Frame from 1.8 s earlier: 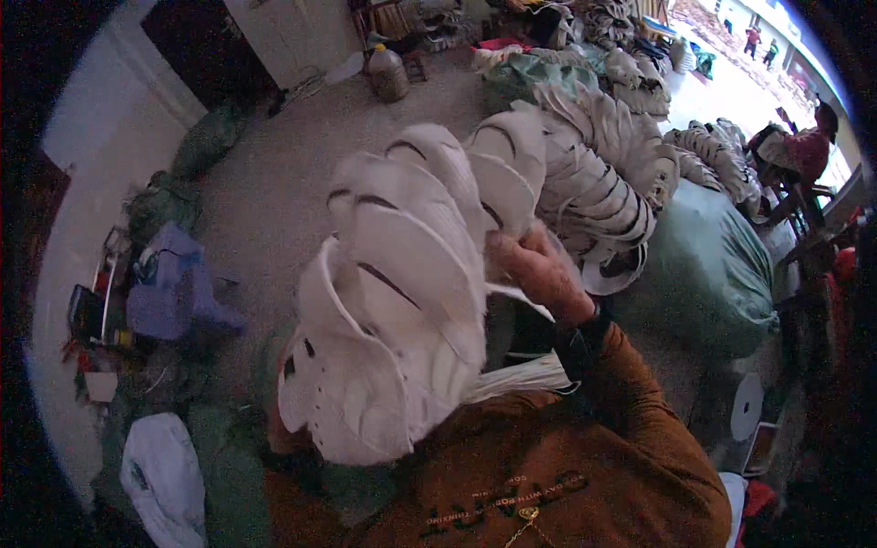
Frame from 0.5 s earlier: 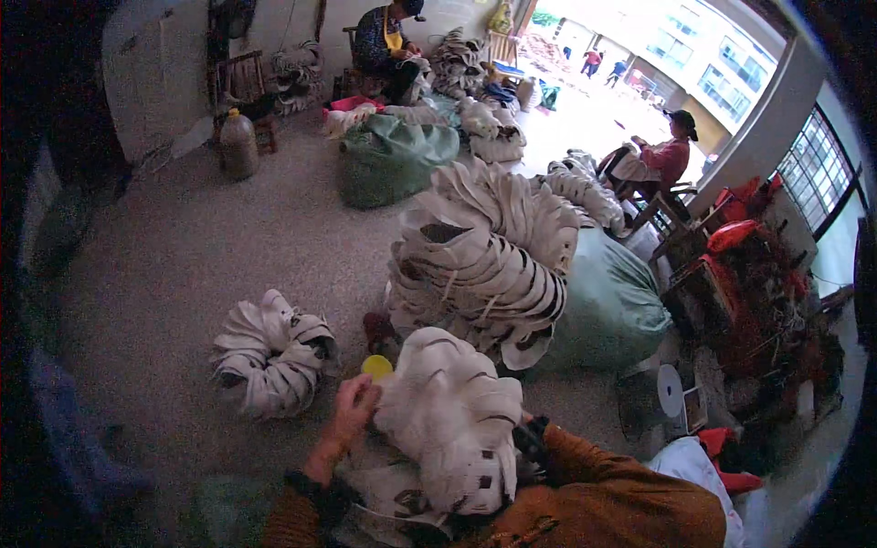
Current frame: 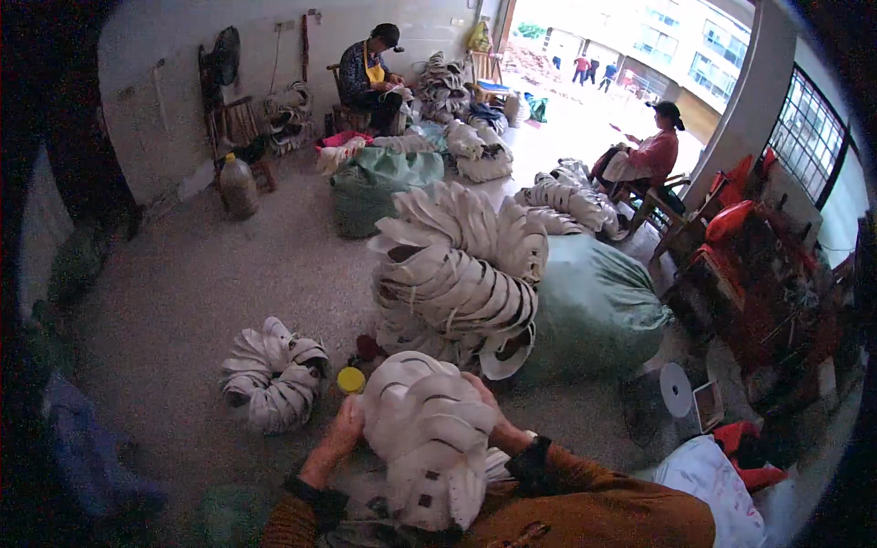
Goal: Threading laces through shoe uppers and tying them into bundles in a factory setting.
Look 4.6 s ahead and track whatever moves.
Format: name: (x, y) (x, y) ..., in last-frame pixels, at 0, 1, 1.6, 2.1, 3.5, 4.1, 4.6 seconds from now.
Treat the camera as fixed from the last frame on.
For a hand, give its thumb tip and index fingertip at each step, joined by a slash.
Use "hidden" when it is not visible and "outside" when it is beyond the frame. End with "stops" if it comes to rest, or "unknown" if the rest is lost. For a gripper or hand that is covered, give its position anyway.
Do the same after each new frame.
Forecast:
stack of white shoe uppers: (428, 429) (391, 464) (415, 456) (432, 457) (403, 415) (403, 401) (408, 383)
left hand: (366, 403)/(362, 390) (356, 440)/(346, 416) (367, 432)/(378, 433) (382, 431)/(394, 429) (376, 454)/(370, 429) (397, 482)/(359, 447) (376, 435)/(377, 398)
right hand: (458, 399)/(458, 375) (428, 468)/(402, 446) (444, 421)/(428, 410) (470, 441)/(452, 443) (416, 383)/(413, 357) (413, 454)/(404, 420) (413, 451)/(405, 409)

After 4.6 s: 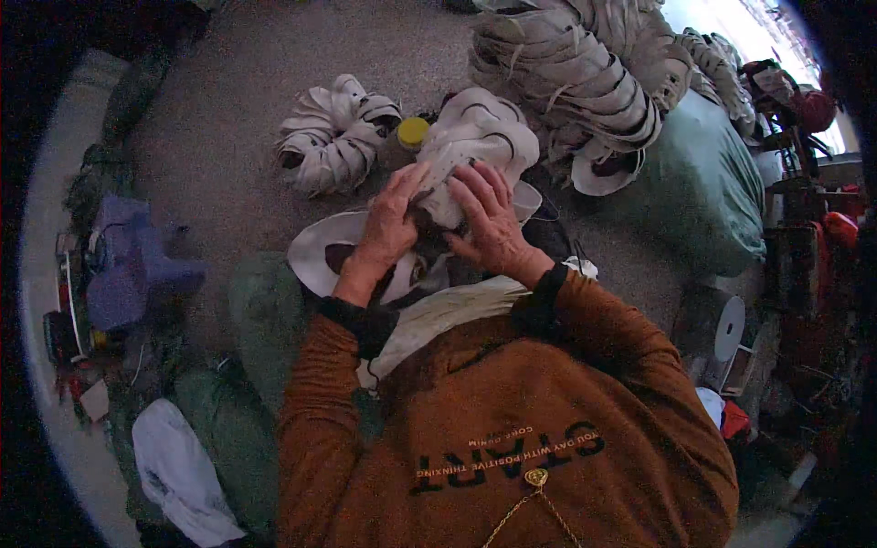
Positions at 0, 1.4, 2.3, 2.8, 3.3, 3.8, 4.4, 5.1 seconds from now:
white shoelace: hidden (491, 287) (399, 219) (481, 238) (497, 259) (512, 214) (501, 205) (490, 194)
left hand: (414, 208)/(424, 162) (472, 294)/(472, 288) (235, 242)/(231, 241) (287, 292)/(286, 282) (440, 237)/(441, 219) (486, 212)/(473, 191) (496, 203)/(487, 179) (503, 207)/(497, 187)
right hand: (451, 236)/(454, 179) (519, 283)/(519, 278) (596, 222)/(574, 245) (670, 192)/(665, 204) (536, 217)/(525, 218) (524, 186)/(518, 192) (502, 170)/(510, 172) (498, 175)/(503, 172)

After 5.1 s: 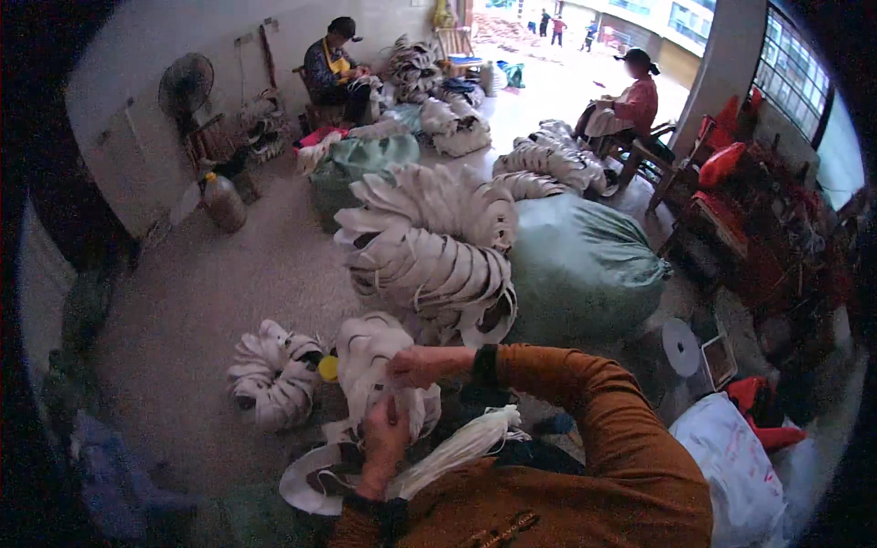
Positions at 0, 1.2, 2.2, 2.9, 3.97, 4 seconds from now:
white shoelace: (397, 396) (395, 420) (385, 384) (423, 432) (417, 422) (419, 423)
left hand: (407, 403)/(399, 389) (385, 403)/(379, 399) (379, 443)/(388, 441) (383, 458)/(386, 456) (389, 437)/(390, 433) (386, 436)/(387, 433)
right hand: (397, 380)/(400, 376) (391, 404)/(398, 396) (412, 346)/(399, 327) (453, 392)/(451, 385) (449, 409)/(444, 404) (454, 403)/(451, 398)

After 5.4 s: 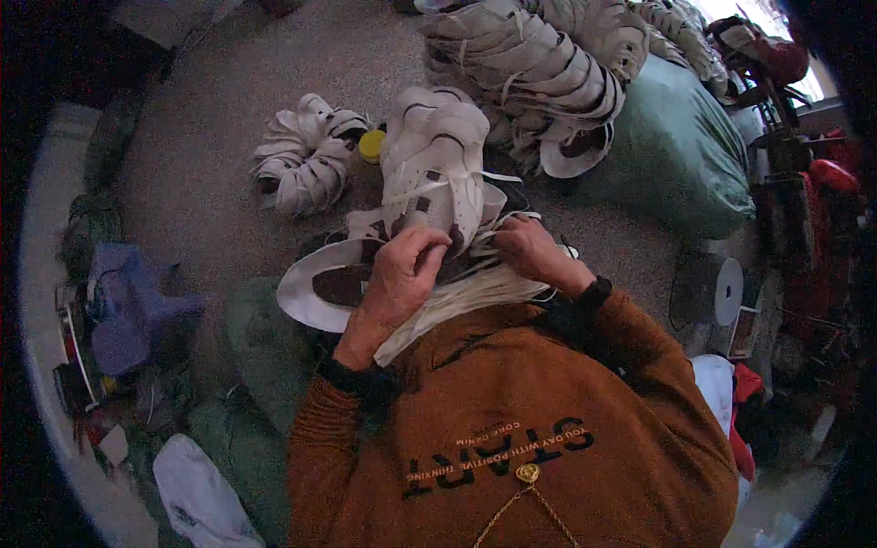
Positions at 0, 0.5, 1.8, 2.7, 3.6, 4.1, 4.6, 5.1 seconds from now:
white shoelace: (477, 247) (496, 240) (438, 203) (445, 202) (445, 203) (445, 206) (454, 202) (445, 202)
left hand: (443, 247)/(444, 238) (475, 256)/(480, 244) (420, 172)/(409, 149) (408, 168)/(401, 144) (422, 178)/(427, 130) (429, 206)/(443, 178) (439, 207)/(450, 182) (431, 203)/(437, 180)
right hand: (506, 252)/(502, 245) (526, 245)/(521, 244) (459, 205)/(456, 199) (457, 218)/(460, 216) (451, 227)/(452, 220) (453, 223)/(451, 216) (469, 196)/(463, 202) (461, 197)/(455, 204)

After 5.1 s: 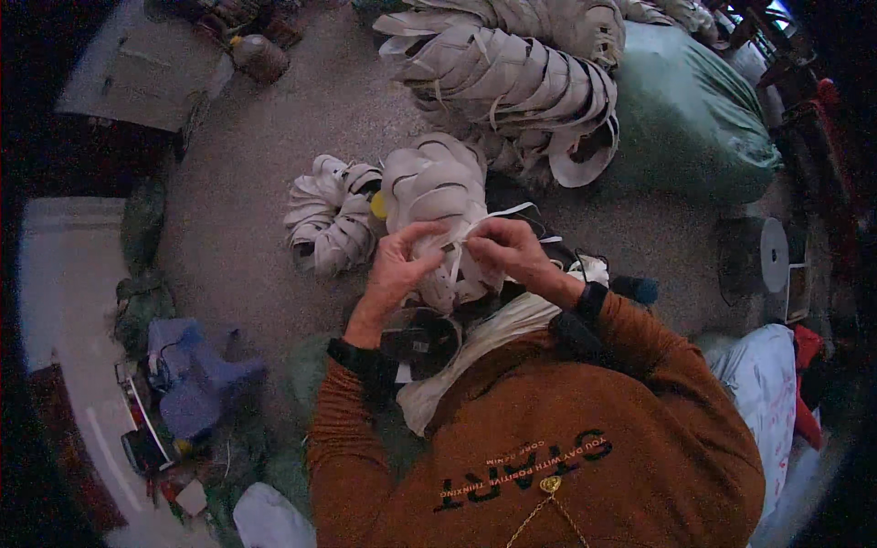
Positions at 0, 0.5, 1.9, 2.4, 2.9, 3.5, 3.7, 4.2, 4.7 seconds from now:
stack of white shoe uppers: (438, 210) (438, 211) (441, 210) (430, 217) (432, 219) (432, 208) (429, 231) stops
white shoelace: (459, 251) (458, 254) (457, 250) (450, 241) (505, 219) (499, 219) (494, 222) (444, 250) (499, 195)
left hand: (445, 257)/(447, 232) (453, 254)/(445, 229) (450, 249)/(450, 230) (435, 236)/(444, 224) (434, 239)/(441, 225) (434, 260)/(430, 248) (427, 266)/(422, 254) (412, 281)/(416, 274) (381, 277)/(385, 273)
right hand: (474, 243)/(471, 248) (473, 244)/(472, 246) (464, 248)/(465, 248) (465, 250)/(467, 243) (458, 259)/(443, 240) (393, 265)/(386, 250) (444, 257)/(434, 241) (431, 190)/(406, 174) (572, 127)/(548, 135)

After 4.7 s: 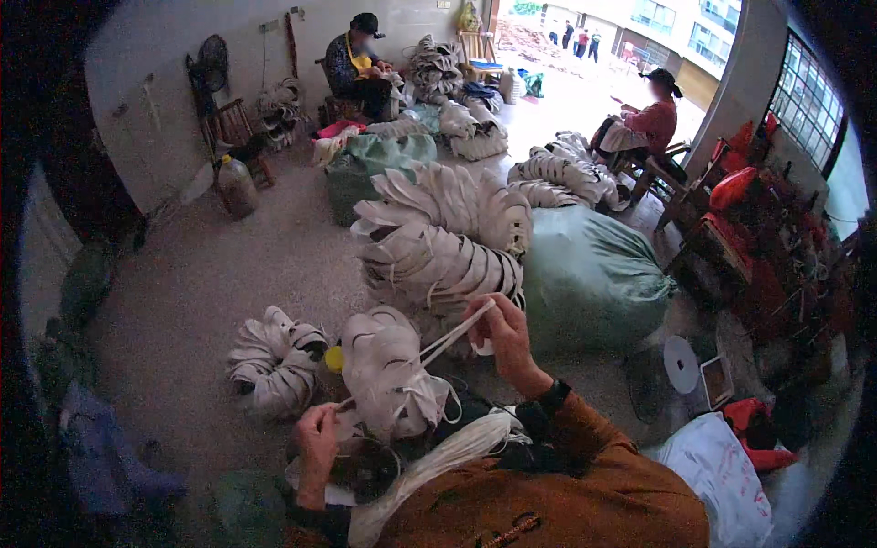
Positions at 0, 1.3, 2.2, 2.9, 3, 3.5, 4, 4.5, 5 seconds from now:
white shoelace: (436, 349) (444, 363) (429, 369) (432, 367) (431, 368) (430, 367) (431, 367) (431, 366) (394, 409)
left hand: (333, 410)/(336, 409) (384, 383)/(384, 378) (384, 395)/(378, 382) (389, 403)/(375, 385) (388, 402)/(375, 385) (379, 397)/(374, 384) stops
right hand: (489, 299)/(473, 306) (523, 326)/(514, 328) (408, 405)/(393, 394) (400, 403)/(392, 391) (400, 403)/(393, 392) (402, 409)/(390, 396) (389, 398)/(384, 387) (388, 402)/(387, 394) (423, 450)/(422, 451)

